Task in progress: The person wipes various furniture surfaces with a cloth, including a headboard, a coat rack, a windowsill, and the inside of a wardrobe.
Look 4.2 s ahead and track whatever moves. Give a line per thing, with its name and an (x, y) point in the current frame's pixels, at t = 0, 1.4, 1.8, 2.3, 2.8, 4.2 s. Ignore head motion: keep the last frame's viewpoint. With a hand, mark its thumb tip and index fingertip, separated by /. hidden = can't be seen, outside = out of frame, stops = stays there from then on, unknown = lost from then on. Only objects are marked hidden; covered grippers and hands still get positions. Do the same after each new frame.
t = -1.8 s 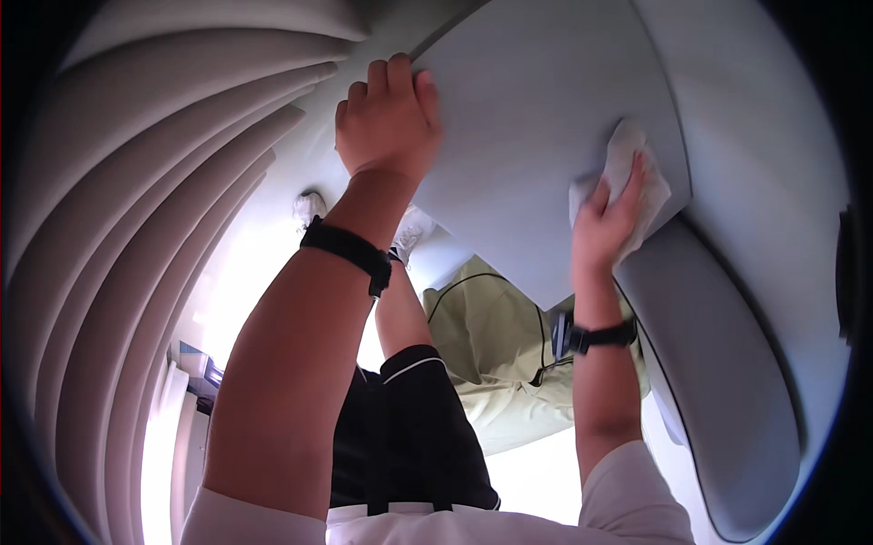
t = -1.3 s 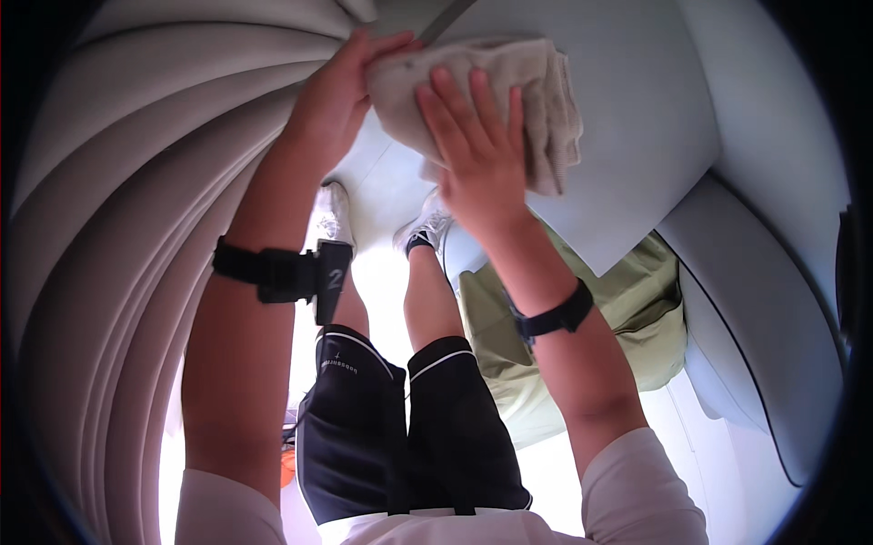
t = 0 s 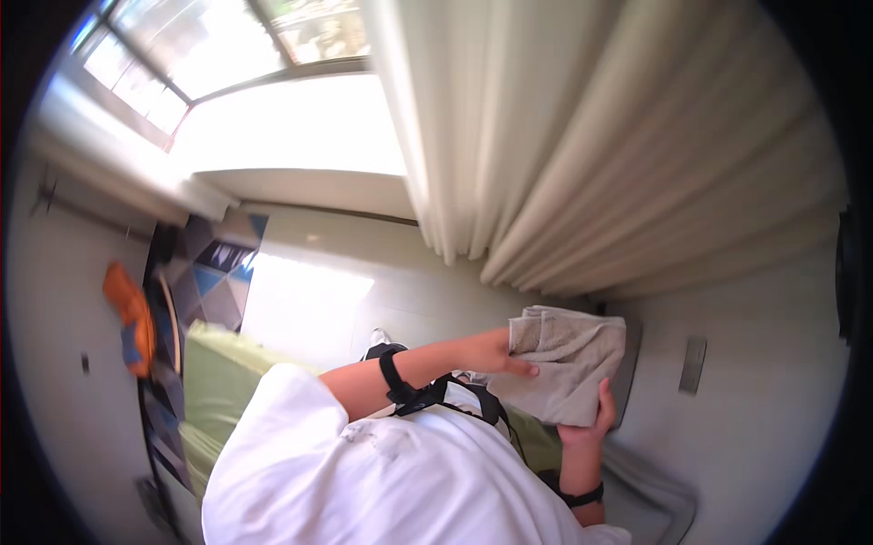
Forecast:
beige cleaning cloth: (562, 365) (207, 227) (163, 259) (128, 225) (135, 194) (51, 153)
left hand: (537, 373)/(555, 345) (202, 248)/(210, 233) (152, 279)/(160, 271) (117, 244)/(129, 232) (127, 213)/(135, 213) (61, 230)/(64, 227)
right hand: (608, 382)/(589, 352) (201, 189)/(188, 204) (199, 177)/(197, 183) (167, 152)/(170, 156) (130, 174)/(139, 189) (48, 142)/(51, 141)

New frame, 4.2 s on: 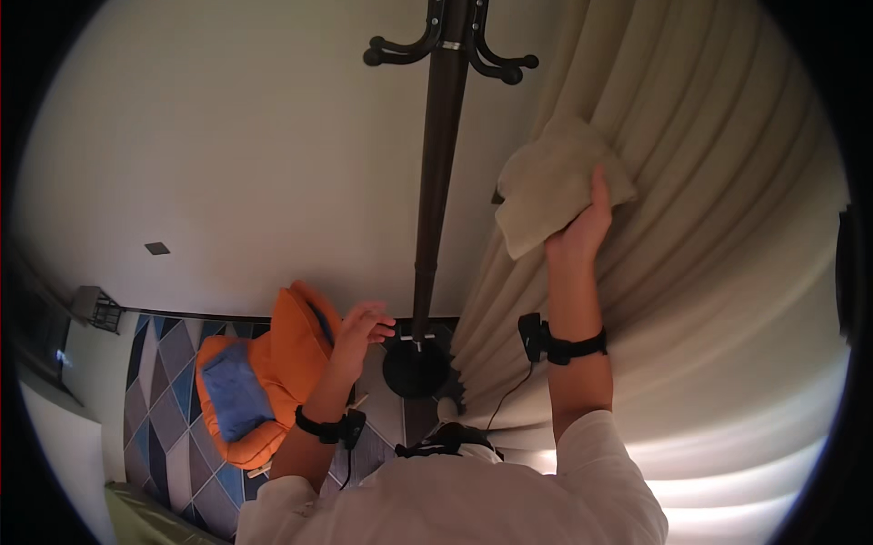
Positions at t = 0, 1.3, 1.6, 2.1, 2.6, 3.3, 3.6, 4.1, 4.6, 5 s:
beige cleaning cloth: (557, 184) (549, 144) (551, 152) (534, 91) (567, 132) (630, 63) (597, 32) (594, 31) outside (625, 38)
left hand: (378, 314)/(386, 307) (476, 200)/(459, 177) (483, 199)/(465, 179) (488, 190)/(468, 171) (478, 192)/(461, 172) (468, 195)/(451, 181) (458, 189)/(443, 177) (462, 193)/(446, 173) stops
right hand: (599, 174)/(581, 161) (515, 126)/(534, 106) (510, 136)/(530, 108) (530, 83)/(535, 63) (531, 139)/(539, 119) (672, 24)/(656, 27) outside (569, 23)/outside (553, 2)/outside (594, 15)/outside

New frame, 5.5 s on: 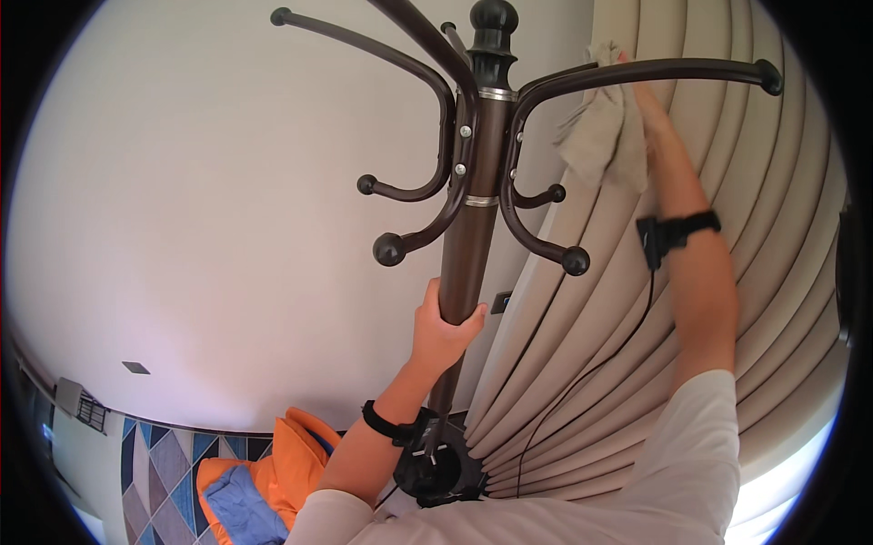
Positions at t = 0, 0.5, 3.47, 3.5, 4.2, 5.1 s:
beige cleaning cloth: (604, 125) (796, 174) (633, 295) (624, 297) (581, 302) (480, 351)
left hand: (481, 304)/(459, 291) (483, 312)/(460, 289) (495, 304)/(468, 280) (493, 303)/(466, 280) (494, 298)/(468, 278) (445, 301)/(415, 266)

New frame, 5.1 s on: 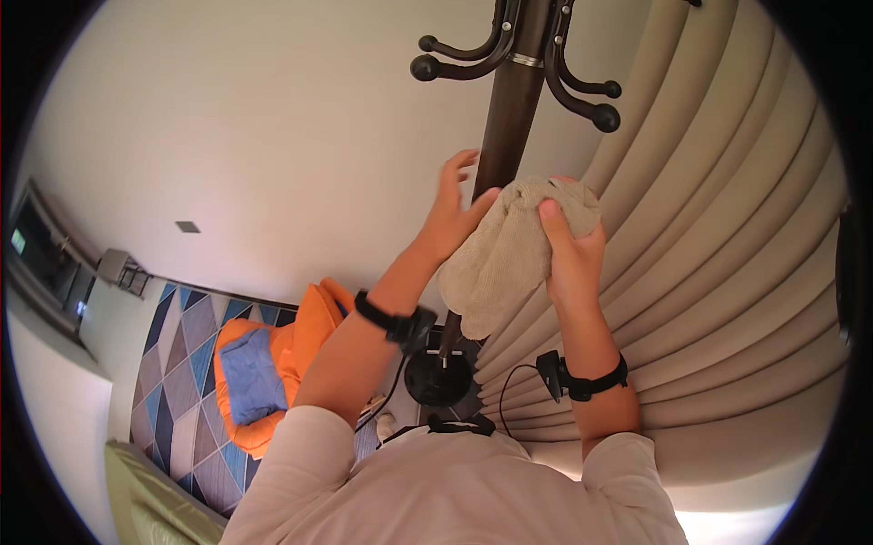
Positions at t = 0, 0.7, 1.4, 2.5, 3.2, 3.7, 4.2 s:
beige cleaning cloth: (511, 248) (455, 326) (367, 294) (402, 146) (420, 139) (453, 83) outside
left hand: (493, 194)/(472, 153) (432, 319)/(432, 303) (331, 287)/(355, 269) (452, 124)/(424, 90) (483, 107)/(449, 113) (451, 106)/(445, 33) unknown
right hand: (544, 200)/(555, 182) (504, 255)/(453, 256) (484, 275)/(478, 255) (481, 193)/(512, 142) (482, 190)/(507, 144) (471, 191)/(506, 140) (479, 193)/(510, 146)

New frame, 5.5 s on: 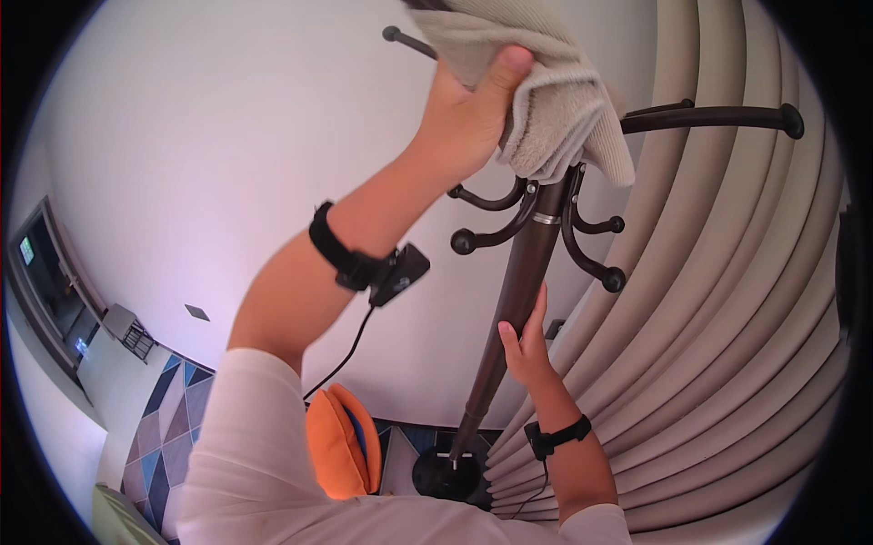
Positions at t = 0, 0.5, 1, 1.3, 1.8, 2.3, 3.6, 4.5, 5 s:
beige cleaning cloth: (539, 89) (253, 69) (405, 49) (430, 52) (497, 123) (427, 74) (394, 98) (396, 65) (394, 76)
small black ball knob: (391, 33) (391, 33) (391, 33) (391, 33) (391, 33) hidden (369, 61) hidden hidden
left hand: (537, 55)/(550, 46) (194, 59)/(223, 33) outside outside (485, 59)/(484, 62) (407, 18)/(420, 22) (345, 70)/(375, 51) (358, 28)/(393, 25) (345, 35)/(381, 25)
right hand: (506, 321)/(541, 277) (491, 328)/(525, 283) (499, 338)/(537, 291) (508, 336)/(545, 290) (506, 333)/(544, 289) (497, 331)/(534, 285) (505, 343)/(547, 306) (504, 344)/(542, 301) (497, 347)/(535, 300)

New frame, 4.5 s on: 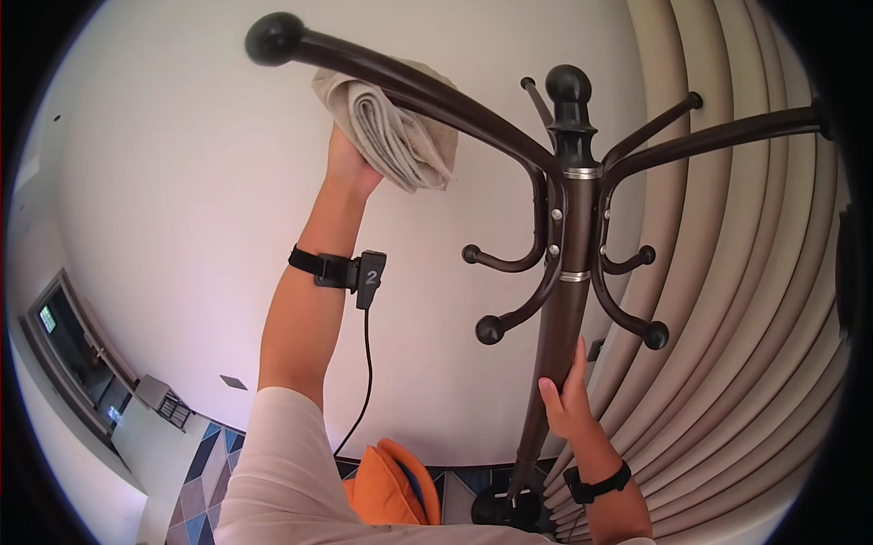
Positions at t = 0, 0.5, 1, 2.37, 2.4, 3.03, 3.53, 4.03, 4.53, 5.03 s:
beige cleaning cloth: (393, 125) (393, 137) (389, 149) (419, 179) (421, 187) (372, 517) outside outside outside outside
left hand: (349, 94)/(381, 85) (337, 103)/(369, 88) (354, 108)/(380, 102) (366, 122)/(391, 117) (367, 126)/(389, 122) (326, 513)/(334, 500) outside outside outside outside
right hand: (545, 378)/(576, 330) (540, 383)/(569, 330) (542, 378)/(570, 327) (544, 336)/(573, 290) (544, 326)/(574, 282) (528, 277)/(565, 227) (544, 377)/(555, 359) outside outside (573, 518)/(572, 518)

